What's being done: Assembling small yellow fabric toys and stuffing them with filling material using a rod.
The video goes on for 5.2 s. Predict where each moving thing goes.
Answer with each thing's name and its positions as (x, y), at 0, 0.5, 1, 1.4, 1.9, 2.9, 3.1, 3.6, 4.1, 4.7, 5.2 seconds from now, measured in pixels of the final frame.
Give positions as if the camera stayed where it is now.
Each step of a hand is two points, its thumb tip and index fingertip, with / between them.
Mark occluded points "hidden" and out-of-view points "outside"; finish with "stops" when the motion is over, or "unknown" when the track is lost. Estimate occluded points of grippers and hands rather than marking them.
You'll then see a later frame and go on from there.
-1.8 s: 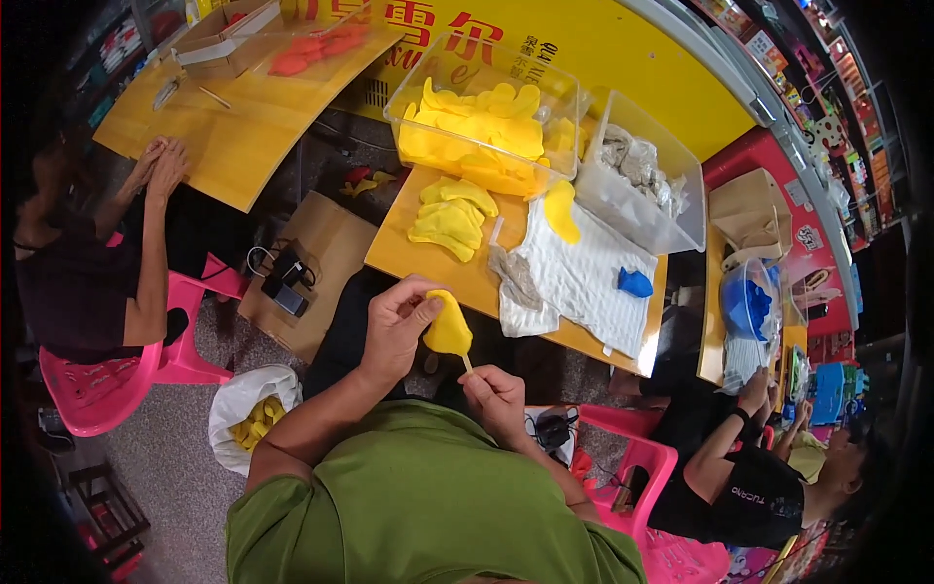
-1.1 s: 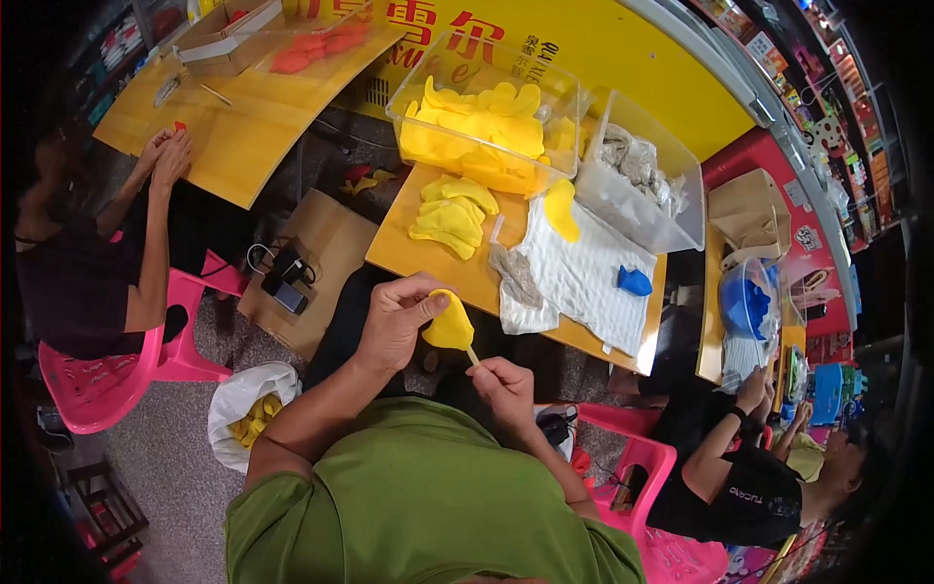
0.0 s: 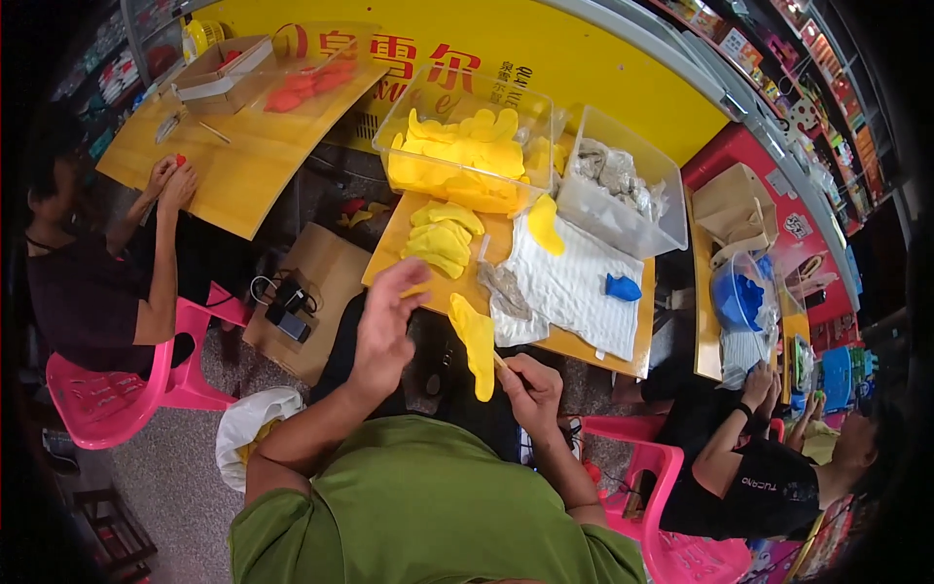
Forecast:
yellow fabric banana shell: (476, 340) (457, 330) (464, 333) (461, 333) (477, 330) (462, 338) (459, 337) (452, 338) (450, 340) (463, 343) (470, 332)
wooden rod: (498, 359) (481, 359) (484, 363) (480, 367) (490, 368) (487, 364) (478, 367) (471, 368) (467, 372) (470, 375) (481, 366)
left hand: (422, 345)/(418, 270) (452, 312)/(446, 307) (472, 313)/(458, 308) (470, 307)/(455, 308) (470, 307)/(466, 306) (451, 316)/(446, 318) (447, 318)/(446, 319) (440, 314)/(455, 310) (441, 309)/(456, 311) (473, 320)/(473, 324) (476, 322)/(476, 322)
right hand: (501, 370)/(500, 368) (484, 369)/(488, 364) (484, 376)/(482, 373) (482, 379)/(481, 373) (489, 374)/(481, 372) (485, 376)/(487, 371) (480, 384)/(476, 382) (474, 384)/(473, 382) (473, 385)/(461, 395) (470, 388)/(462, 391) (484, 380)/(476, 382)

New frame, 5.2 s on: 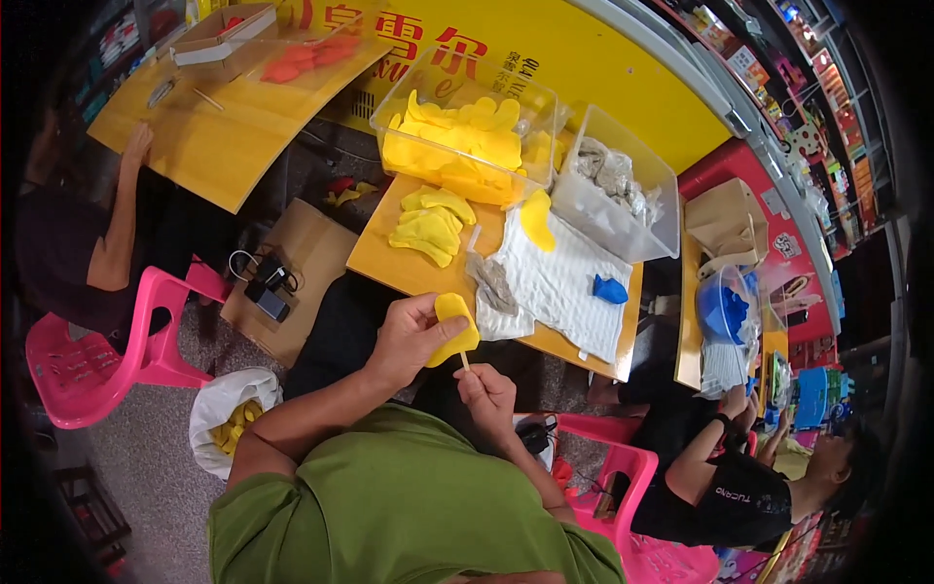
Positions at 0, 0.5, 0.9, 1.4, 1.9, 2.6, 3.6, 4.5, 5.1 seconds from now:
yellow fabric banana shell: (457, 327) (430, 313) (425, 289) (450, 291) (440, 301) (429, 292) (433, 291) (459, 304) (463, 316)
wooden rod: (464, 361) (459, 348) (543, 291) (551, 290) stops
grey filling piece: (492, 283) (492, 283) (492, 283) (492, 283) (492, 283) (478, 273) (496, 298) (473, 343) (471, 352)
left hand: (464, 317)/(464, 317) (428, 276)/(443, 290) (419, 247)/(434, 258) (435, 256)/(451, 261) (433, 280)/(438, 276) (417, 273)/(421, 267) (419, 268)/(427, 265) (471, 309)/(469, 288) (473, 327)/(472, 298)
right hand: (466, 374)/(458, 376) (479, 373)/(483, 371) (558, 321)/(562, 322) (453, 312)/(460, 297) (446, 326)/(447, 317) (478, 284)/(494, 268) (496, 282)/(492, 282) (476, 322)/(474, 324) (483, 318)/(488, 316)

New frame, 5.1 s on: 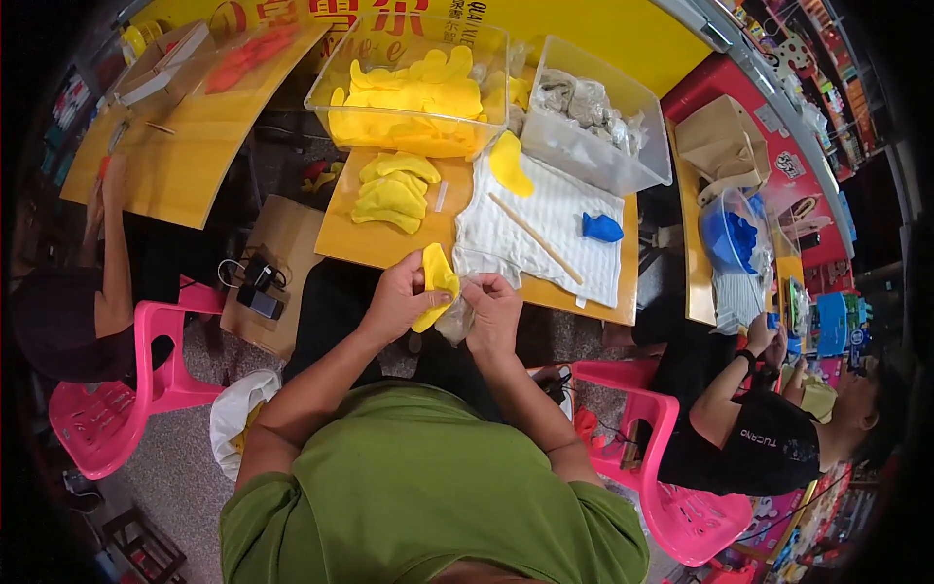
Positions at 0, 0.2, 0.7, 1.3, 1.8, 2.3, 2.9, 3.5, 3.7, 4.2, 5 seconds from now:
yellow fabric banana shell: (438, 282) (424, 274) (427, 284) (442, 296) (441, 299) (446, 308) (454, 253) (442, 249) (446, 252) (450, 262) (448, 273)
grey filling piece: (454, 318) (449, 307) (443, 319) (447, 335) (465, 317) (467, 304) (465, 277) (464, 266) (455, 284) (467, 271) (466, 280)
left hand: (450, 292)/(444, 262) (441, 281)/(433, 252) (444, 299)/(431, 239) (450, 320)/(433, 261) (449, 325)/(446, 274) (456, 348)/(455, 280) (452, 271)/(442, 267) (447, 269)/(440, 269) (443, 270)/(434, 270) (448, 268)/(441, 270) (452, 263)/(445, 264)
right hand: (461, 281)/(466, 278) (444, 299)/(451, 277) (443, 304)/(438, 290) (446, 297)/(438, 293) (459, 307)/(454, 301) (458, 303)/(459, 300) (459, 272)/(461, 268) (457, 264)/(469, 257) (457, 269)/(464, 256) (459, 274)/(468, 257) (460, 273)/(463, 264)

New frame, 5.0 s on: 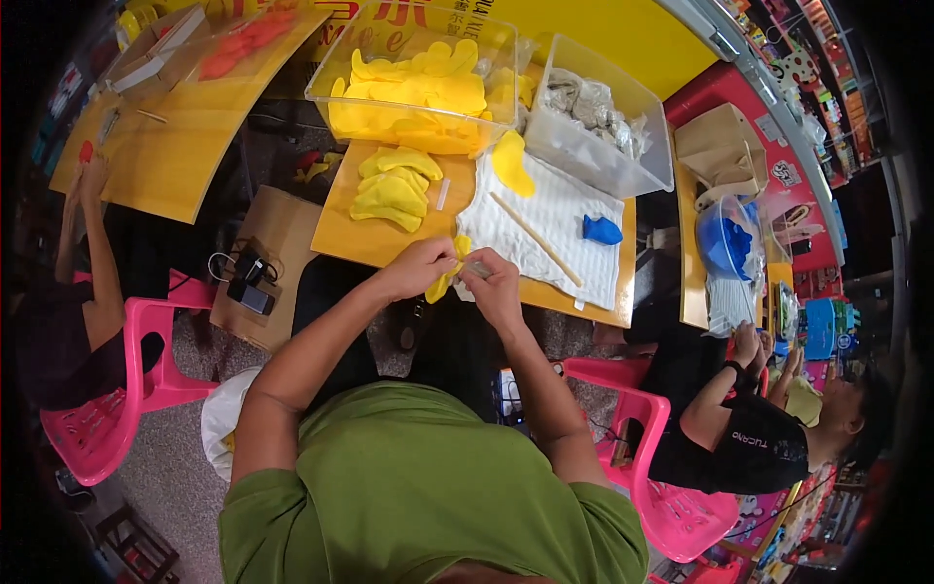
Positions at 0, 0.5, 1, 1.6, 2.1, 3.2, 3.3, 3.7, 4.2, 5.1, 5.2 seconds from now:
yellow fabric banana shell: (448, 273) (446, 256) (448, 256) (434, 249) (437, 238) (440, 224) (440, 225) (428, 223) (413, 227) (388, 222) (388, 223)
grey filling piece: (467, 280) (460, 274) (464, 275) (458, 268) (459, 260) (462, 239) (462, 239) (444, 244) (443, 229) (407, 227) (404, 235)
left hand: (453, 263)/(446, 263) (439, 271)/(435, 267) (446, 272)/(441, 274) (442, 274)/(437, 279) (430, 258)/(434, 253) (443, 240)/(436, 242) (444, 240)/(437, 240) (434, 238)/(432, 243) (420, 242)/(413, 244) (397, 235)/(388, 236) (394, 237)/(386, 237)
right hand: (460, 273)/(463, 264) (463, 268)/(464, 269) (464, 270)/(466, 272) (462, 267)/(461, 262) (454, 264)/(461, 255) (457, 241)/(456, 244) (455, 245)/(460, 243) (453, 253)/(450, 236) (434, 231)/(448, 220) (408, 234)/(410, 228) (412, 242)/(407, 236)

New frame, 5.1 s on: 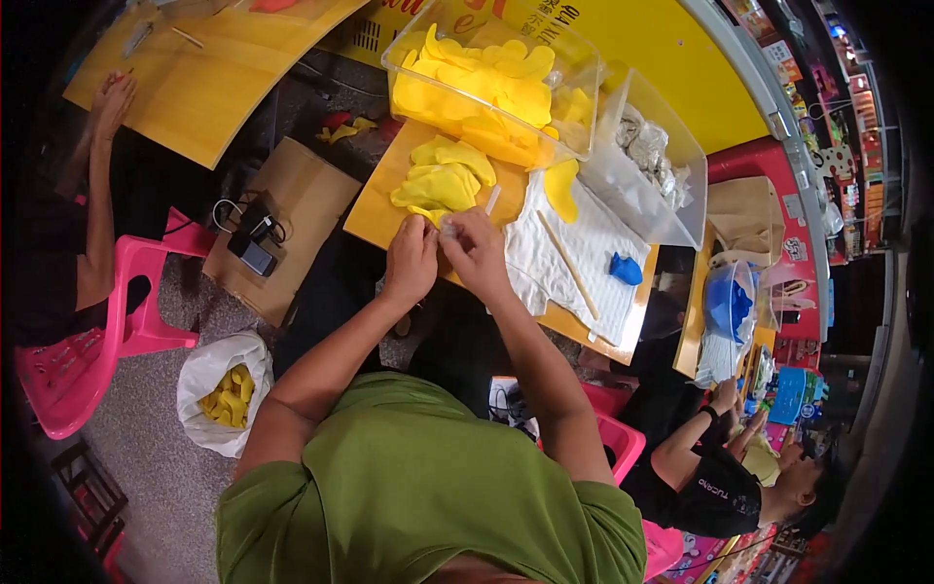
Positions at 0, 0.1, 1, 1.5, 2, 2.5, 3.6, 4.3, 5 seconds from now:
yellow fabric banana shell: (429, 216) (429, 217) (419, 223) (468, 267) (453, 269) (445, 283) (436, 266) (436, 275) (437, 283)
grey filling piece: (450, 226) (445, 234) (437, 221) (457, 244) (447, 240) (452, 265) (443, 280) (440, 301) (436, 314)
left hand: (435, 232)/(425, 230) (430, 232)/(422, 230) (417, 216)/(423, 225) (437, 244)/(434, 250) (436, 253)/(429, 251) (432, 245)/(426, 248) (430, 254)/(449, 251) (441, 290)/(461, 259) (435, 298)/(461, 271)
right hand: (448, 234)/(452, 228) (451, 244)/(449, 237) (446, 242)/(458, 201) (477, 269)/(482, 241) (451, 255)/(456, 247) (453, 269)/(454, 257) (453, 288)/(451, 282) (466, 295)/(464, 293) (457, 301)/(460, 300)

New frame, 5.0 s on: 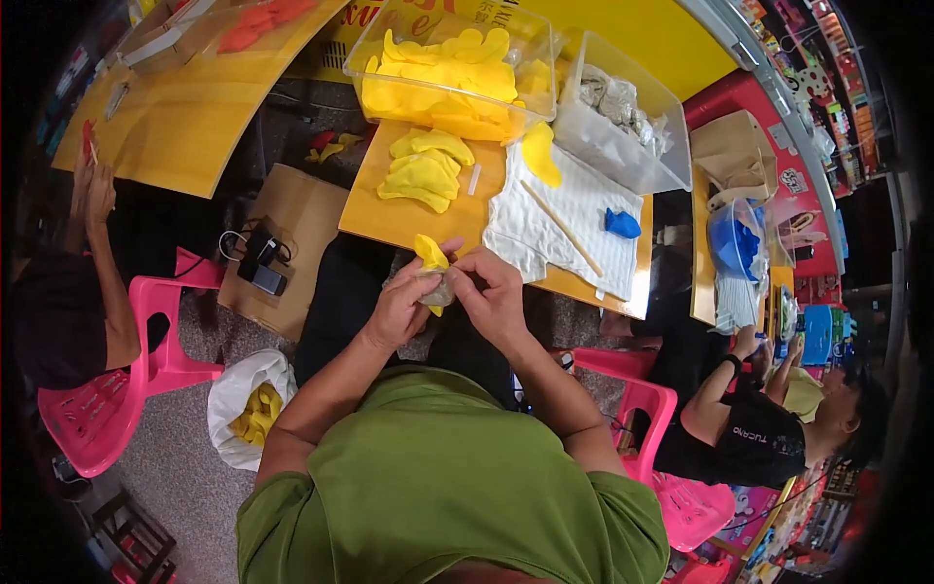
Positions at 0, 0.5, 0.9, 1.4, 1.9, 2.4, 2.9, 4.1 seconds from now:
yellow fabric banana shell: (432, 260) (443, 268) (446, 271) (443, 274) (434, 308) (426, 278) (432, 282) (443, 287)
grey filling piece: (436, 289) (426, 289) (432, 295) (423, 281) (425, 288) (408, 273) (419, 293) (430, 297)
left hand: (433, 275)/(455, 247) (432, 279)/(441, 280) (445, 302)/(449, 264) (428, 284)/(432, 263) (435, 305)/(443, 270) (426, 281)/(416, 261) (430, 283)/(422, 264) (433, 291)/(437, 287)
right hand: (453, 273)/(456, 272) (443, 291)/(447, 295) (454, 285)/(452, 298) (439, 297)/(444, 295) (446, 293)/(450, 298) (427, 305)/(439, 278) (441, 313)/(441, 277) (443, 313)/(451, 284)

